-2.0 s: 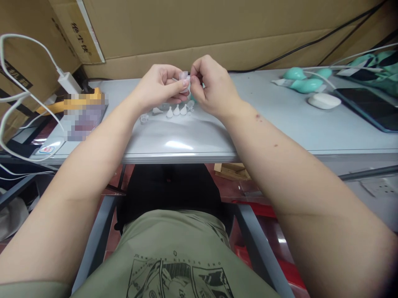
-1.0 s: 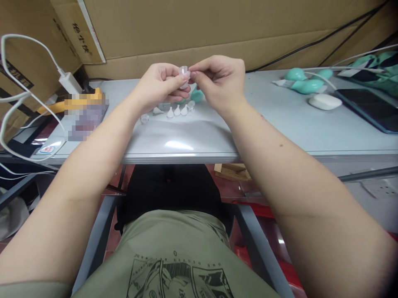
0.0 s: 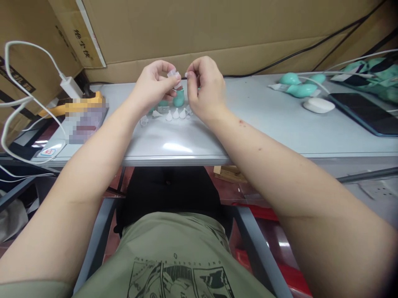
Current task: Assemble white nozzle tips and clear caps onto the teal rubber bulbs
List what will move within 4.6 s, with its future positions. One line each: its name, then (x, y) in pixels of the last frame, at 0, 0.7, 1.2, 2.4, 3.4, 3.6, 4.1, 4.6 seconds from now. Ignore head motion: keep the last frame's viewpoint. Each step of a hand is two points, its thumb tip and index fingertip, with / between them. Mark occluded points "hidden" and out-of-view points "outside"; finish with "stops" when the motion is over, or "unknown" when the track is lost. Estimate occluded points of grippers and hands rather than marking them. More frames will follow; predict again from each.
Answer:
clear plastic cap: (174, 76) (171, 94) (172, 105) (174, 109) (174, 109) hidden hidden hidden
white nozzle tip: (176, 114) (176, 114) (176, 114) (182, 88) (176, 98) (176, 112) stops
white nozzle tip: (183, 114) (183, 114) (183, 114) (183, 114) (183, 114) (183, 114) (184, 103) (184, 90)
left hand: (186, 78)/(174, 75) (173, 101)/(175, 97) (173, 107)/(176, 107) (184, 95)/(187, 92) (180, 102)/(178, 99) (177, 112)/(177, 110) (179, 111)/(179, 107) (188, 93)/(190, 98)
right hand: (186, 76)/(178, 82) (176, 110)/(184, 111) (177, 115)/(178, 113) (176, 96)/(184, 91) (183, 115)/(184, 112) (188, 112)/(183, 113) (176, 101)/(187, 92) (175, 91)/(187, 80)

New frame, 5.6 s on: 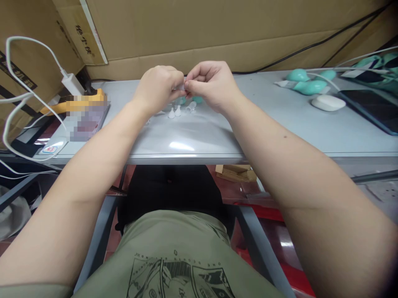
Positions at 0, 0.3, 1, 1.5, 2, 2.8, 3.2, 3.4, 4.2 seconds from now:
white nozzle tip: (183, 85) (184, 85) (181, 82) (179, 82) (177, 87) (188, 96) (186, 102) (185, 109) (185, 109)
clear plastic cap: (166, 108) (166, 108) (166, 108) (166, 108) (166, 108) (166, 108) (166, 108) (166, 105) (169, 95)
left hand: (193, 87)/(171, 93) (193, 84)/(170, 93) (184, 86)/(173, 89) (182, 89)/(176, 90) (179, 93)/(179, 89) (172, 94)/(175, 88) (160, 102)/(168, 98) (163, 107)/(167, 106) (168, 101)/(169, 98)
right hand: (178, 94)/(188, 84) (178, 94)/(192, 85) (174, 83)/(186, 80) (177, 85)/(181, 81) (187, 104)/(188, 104) (185, 101)/(184, 100) (185, 106)/(186, 102) (183, 100)/(186, 100) (180, 97)/(188, 99)

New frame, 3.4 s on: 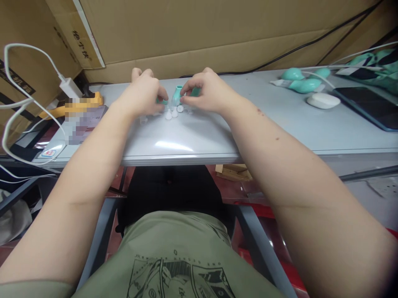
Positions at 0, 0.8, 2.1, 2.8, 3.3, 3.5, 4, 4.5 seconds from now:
clear plastic cap: (163, 107) (165, 98) (175, 81) stops
left hand: (160, 109)/(164, 107) (165, 103)/(166, 100) (183, 83)/(181, 76) (183, 77)/(181, 77) (182, 78)/(181, 77) (181, 80)/(182, 77) stops
right hand: (179, 102)/(182, 102) (176, 99)/(184, 101) (169, 83)/(182, 85) (169, 79)/(184, 85) (171, 77)/(184, 85) (170, 79)/(184, 86) (169, 82)/(184, 88) (168, 82)/(185, 85)

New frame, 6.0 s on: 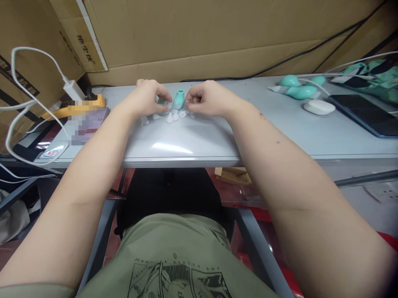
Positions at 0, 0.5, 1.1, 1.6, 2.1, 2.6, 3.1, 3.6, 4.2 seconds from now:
white nozzle tip: (156, 117) (156, 117) (162, 110) (175, 89) (178, 87) (179, 81) (180, 80) (180, 82) (180, 85)
left hand: (165, 112)/(168, 105) (159, 112)/(153, 109) (157, 115)/(155, 113) (180, 92)/(170, 90) (177, 87)/(174, 88) (178, 83)/(175, 82) (181, 79)/(176, 81) (179, 81)/(176, 83) (185, 87)/(175, 86)
right hand: (194, 109)/(190, 109) (186, 109)/(189, 105) (182, 107)/(191, 102) (168, 96)/(179, 92) (172, 90)/(181, 87) (171, 84)/(181, 82) (177, 79)/(185, 83) (171, 83)/(182, 82) (180, 81)/(187, 83)

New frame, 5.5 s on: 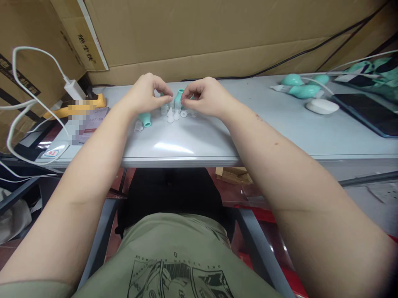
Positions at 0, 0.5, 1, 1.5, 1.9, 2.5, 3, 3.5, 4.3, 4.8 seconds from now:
white nozzle tip: (171, 102) (170, 113) stops
clear plastic cap: (139, 127) (139, 127) (140, 116) (138, 108) (137, 100) (175, 85) (177, 87) (176, 81) (177, 86) (176, 88)
teal rubber bulb: (145, 119) (145, 117) (147, 113) (153, 103) (152, 108) stops
left hand: (175, 99)/(172, 100) (142, 136)/(145, 111) (151, 126)/(150, 112) (160, 106)/(148, 104) (154, 86)/(142, 95) (184, 59)/(169, 78) (197, 61)/(176, 91) (180, 88)/(186, 74) (180, 92)/(185, 87) (178, 93)/(181, 89)
right hand: (182, 105)/(183, 105) (182, 102)/(184, 104) (183, 100)/(184, 103) (181, 99)/(185, 101) (181, 96)/(186, 97) (165, 80)/(180, 84) (165, 84)/(185, 87) (170, 78)/(185, 86) (172, 88)/(184, 90) (168, 89)/(184, 94)

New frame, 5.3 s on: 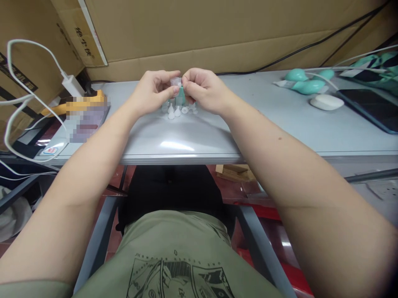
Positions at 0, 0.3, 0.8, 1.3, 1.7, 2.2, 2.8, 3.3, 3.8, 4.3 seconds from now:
clear plastic cap: (177, 82) (176, 81) (177, 83) (177, 85) (176, 85) (164, 93) (157, 108) (157, 112) stops
white nozzle tip: (171, 115) (171, 115) (171, 115) (171, 115) (171, 115) (171, 115) (170, 115) (186, 82) (178, 84) (177, 87)
left hand: (178, 89)/(182, 81) (178, 87)/(180, 79) (184, 88)/(180, 89) (182, 91)/(180, 93) (182, 91)/(181, 84) (173, 103)/(167, 94) (160, 119)/(160, 107) (171, 94)/(172, 77) (187, 86)/(182, 84) (180, 93)/(167, 93)
right hand: (166, 86)/(185, 89) (170, 86)/(184, 88) (173, 91)/(184, 88) (171, 96)/(186, 92) (168, 88)/(186, 89) (186, 86)/(198, 83) (171, 115)/(169, 115) (177, 75)/(190, 83) (165, 73)/(181, 84) (171, 89)/(184, 86)

